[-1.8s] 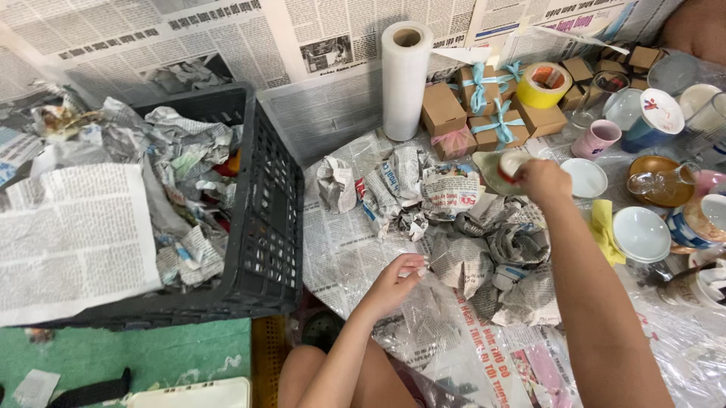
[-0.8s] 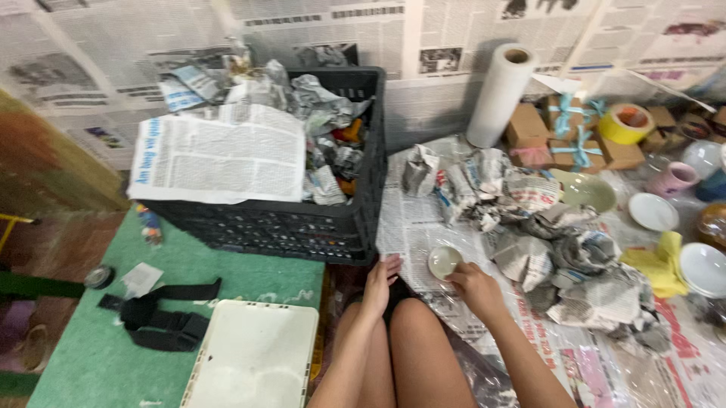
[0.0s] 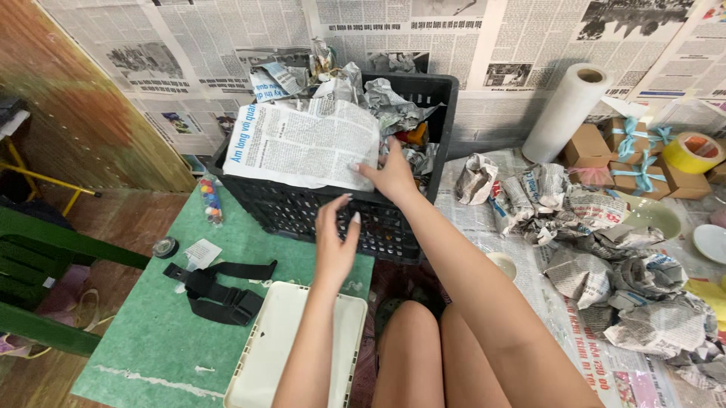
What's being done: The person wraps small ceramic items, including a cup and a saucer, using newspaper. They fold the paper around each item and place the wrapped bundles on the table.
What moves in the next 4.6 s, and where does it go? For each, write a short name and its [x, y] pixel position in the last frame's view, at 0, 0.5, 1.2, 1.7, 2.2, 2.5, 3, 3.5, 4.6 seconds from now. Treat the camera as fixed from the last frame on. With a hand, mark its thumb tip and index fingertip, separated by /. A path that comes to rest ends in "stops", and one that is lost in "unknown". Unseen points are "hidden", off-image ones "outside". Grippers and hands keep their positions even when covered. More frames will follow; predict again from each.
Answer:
small red and white cup: [500, 266] [500, 266] [500, 266] [500, 266] [510, 262] [491, 329] [488, 356] [489, 364] hidden
newspaper sheet with blue headline: [304, 144] [355, 220] [468, 332] [480, 354] [478, 355] [468, 359] [454, 353] [458, 366] [495, 367]
left hand: [355, 218]/[345, 196] [340, 269]/[352, 235] [400, 314]/[381, 291] [486, 356]/[476, 314] [490, 361]/[480, 320] [487, 366]/[466, 318] [424, 340]/[397, 315] [431, 347]/[426, 351] [486, 382]/[490, 370]
right hand: [356, 166]/[391, 136] [458, 241]/[462, 207] [532, 354]/[541, 331] [551, 346]/[545, 319] [504, 284]/[513, 278] [496, 360]/[498, 344] [489, 386]/[494, 362] [483, 387]/[513, 343] [516, 330]/[513, 315]

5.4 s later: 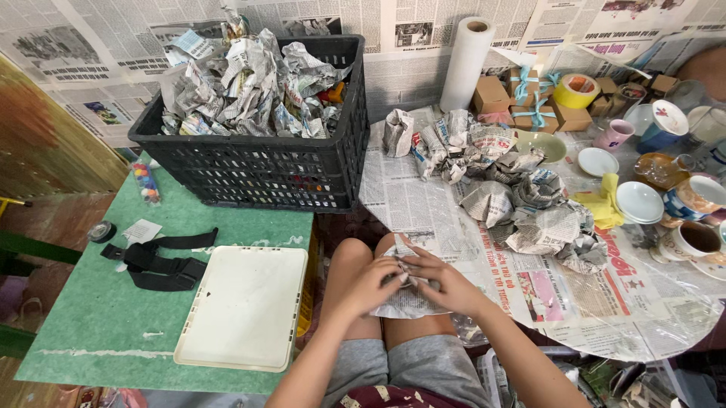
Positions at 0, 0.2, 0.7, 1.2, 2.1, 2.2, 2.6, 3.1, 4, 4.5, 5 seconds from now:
newspaper sheet with blue headline: [406, 283] [397, 283] [409, 285] [418, 288] [413, 288] [411, 281] [405, 275] [408, 264] [397, 270] [403, 264] [399, 270]
left hand: [404, 276]/[403, 273] [378, 250]/[385, 246] [392, 305]/[393, 284] [407, 279]/[403, 278] [407, 272]/[402, 271] [406, 262]/[403, 258] [392, 301]/[397, 275] [407, 280]/[405, 267] [389, 259]/[384, 253] [396, 285]/[402, 274] [389, 276]/[374, 240]
right hand: [417, 287]/[402, 272] [417, 302]/[406, 275] [424, 293]/[407, 276] [433, 277]/[413, 273] [426, 280]/[418, 269] [426, 275]/[417, 262] [423, 274]/[417, 266] [418, 272]/[422, 258] [405, 295]/[402, 277] [411, 288]/[411, 273] [410, 297]/[408, 289]

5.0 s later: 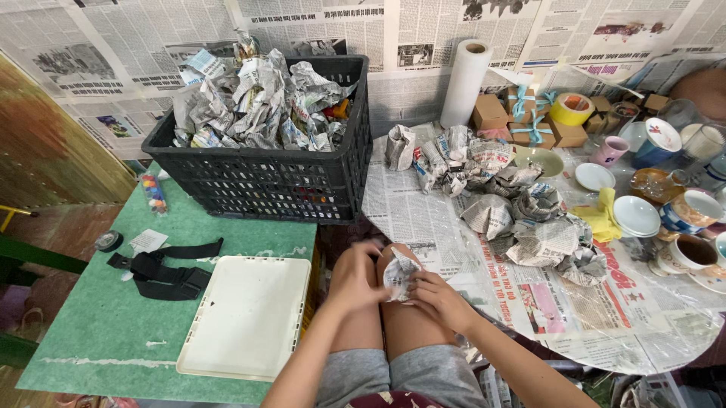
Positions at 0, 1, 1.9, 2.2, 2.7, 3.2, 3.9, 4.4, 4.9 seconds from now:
newspaper sheet with blue headline: [400, 277] [400, 281] [398, 274] [400, 274] [407, 269] [400, 280] [413, 261] [469, 227] [494, 197]
left hand: [391, 283]/[376, 248] [399, 269]/[400, 258] [389, 269]/[399, 256] [367, 243]/[378, 237] [399, 254]/[400, 251] [400, 266]/[398, 268] [418, 253]/[412, 251] [465, 225]/[453, 208] [482, 190]/[479, 181]
right hand: [411, 304]/[409, 295] [408, 304]/[410, 296] [401, 298]/[399, 289] [415, 266]/[411, 261] [427, 255]/[408, 253] [414, 263]/[410, 273] [434, 252]/[429, 261] [500, 222]/[486, 222] [500, 207]/[517, 205]

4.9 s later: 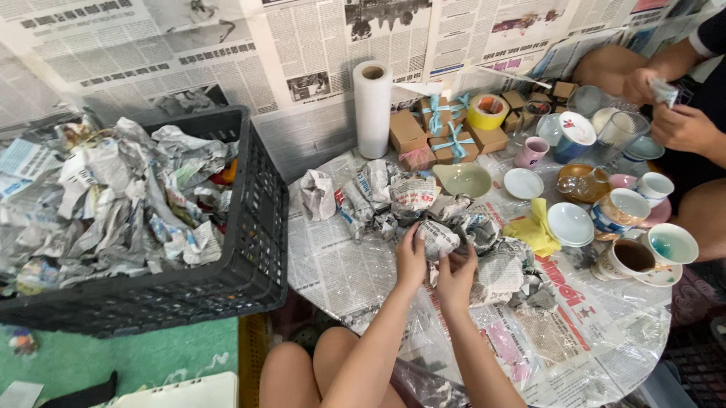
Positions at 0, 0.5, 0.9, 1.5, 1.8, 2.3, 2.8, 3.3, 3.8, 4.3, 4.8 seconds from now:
green bowl with spout: [465, 180] [465, 180] [465, 180] [465, 180] [465, 180] [468, 183] [472, 157] [375, 277] [452, 306] [472, 319] [435, 302]
left hand: [422, 235]/[417, 223] [424, 241]/[420, 224] [416, 262]/[414, 240] [357, 270]/[361, 255] [424, 247]/[428, 229] [424, 257]/[427, 243] [417, 248]/[422, 232] [363, 289]/[363, 277] [423, 305]/[427, 293] [439, 312]/[439, 300] [404, 301]/[409, 291]
right hand: [446, 254]/[464, 245] [439, 253]/[452, 250] [424, 266]/[449, 243] [430, 246]/[434, 230] [493, 193]/[492, 184] [478, 203]/[481, 195] [484, 194]/[485, 181] [397, 318]/[393, 284] [572, 268]/[574, 258] [562, 240]/[564, 235] [567, 229]/[567, 223]

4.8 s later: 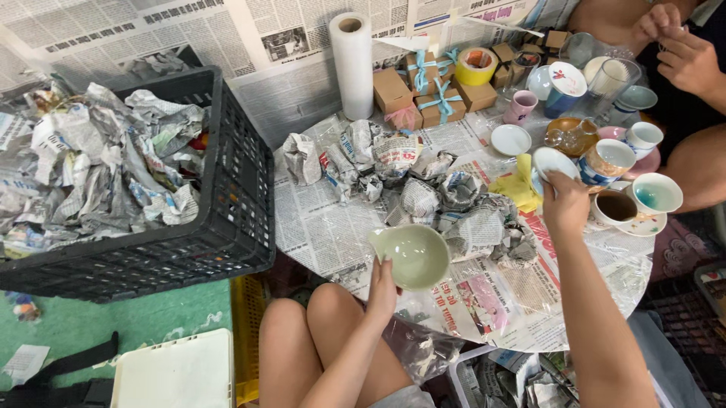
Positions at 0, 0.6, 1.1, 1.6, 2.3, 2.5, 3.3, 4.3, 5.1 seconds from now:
green bowl with spout: [413, 256] [325, 248] [411, 272] [578, 254] [554, 262] stops
pale blue-white saucer: [556, 168] [382, 257] [371, 262] [387, 260] [352, 243] [353, 238] [349, 247] stops
crumpled newspaper piece: hidden hidden hidden hidden hidden hidden [150, 188] [163, 196] [64, 192]
left hand: [385, 258]/[391, 249] [326, 266]/[312, 261] [394, 266]/[386, 249] [379, 264]/[359, 248] [350, 255]/[339, 251] [361, 247]/[332, 243] [114, 227]/[95, 210] [153, 198]/[142, 192] [69, 189]/[40, 191]
right hand: [544, 178]/[544, 173] [384, 283]/[375, 267] [439, 276]/[439, 266] [584, 275]/[584, 270] [488, 279]/[502, 284] [374, 258]/[393, 239] [174, 182]/[169, 176] [180, 209]/[183, 199] [158, 170]/[158, 161]

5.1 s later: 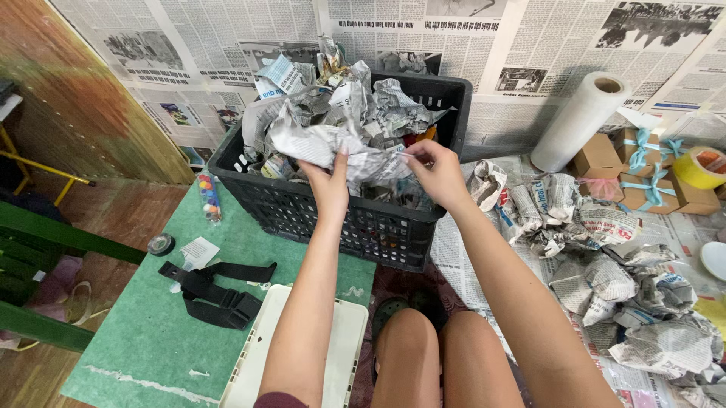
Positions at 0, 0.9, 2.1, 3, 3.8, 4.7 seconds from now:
pale blue-white saucer: [500, 293] [500, 293] [500, 293] [500, 293] [572, 315] [482, 375]
crumpled newspaper piece: [335, 150] [338, 142] [362, 175] stops
newspaper sheet with small blue labels: hidden [384, 151] [467, 291] [444, 365] [453, 360] [437, 398]
left hand: [341, 149]/[317, 142] [357, 175]/[336, 165] [411, 296]/[408, 286] [509, 379]/[501, 343] [508, 401]/[505, 346] [397, 382]/[383, 365]
right hand: [404, 160]/[406, 152] [391, 162]/[414, 143] [560, 324]/[552, 314] [539, 332]/[525, 345] [584, 335]/[564, 328] [505, 371]/[507, 387]

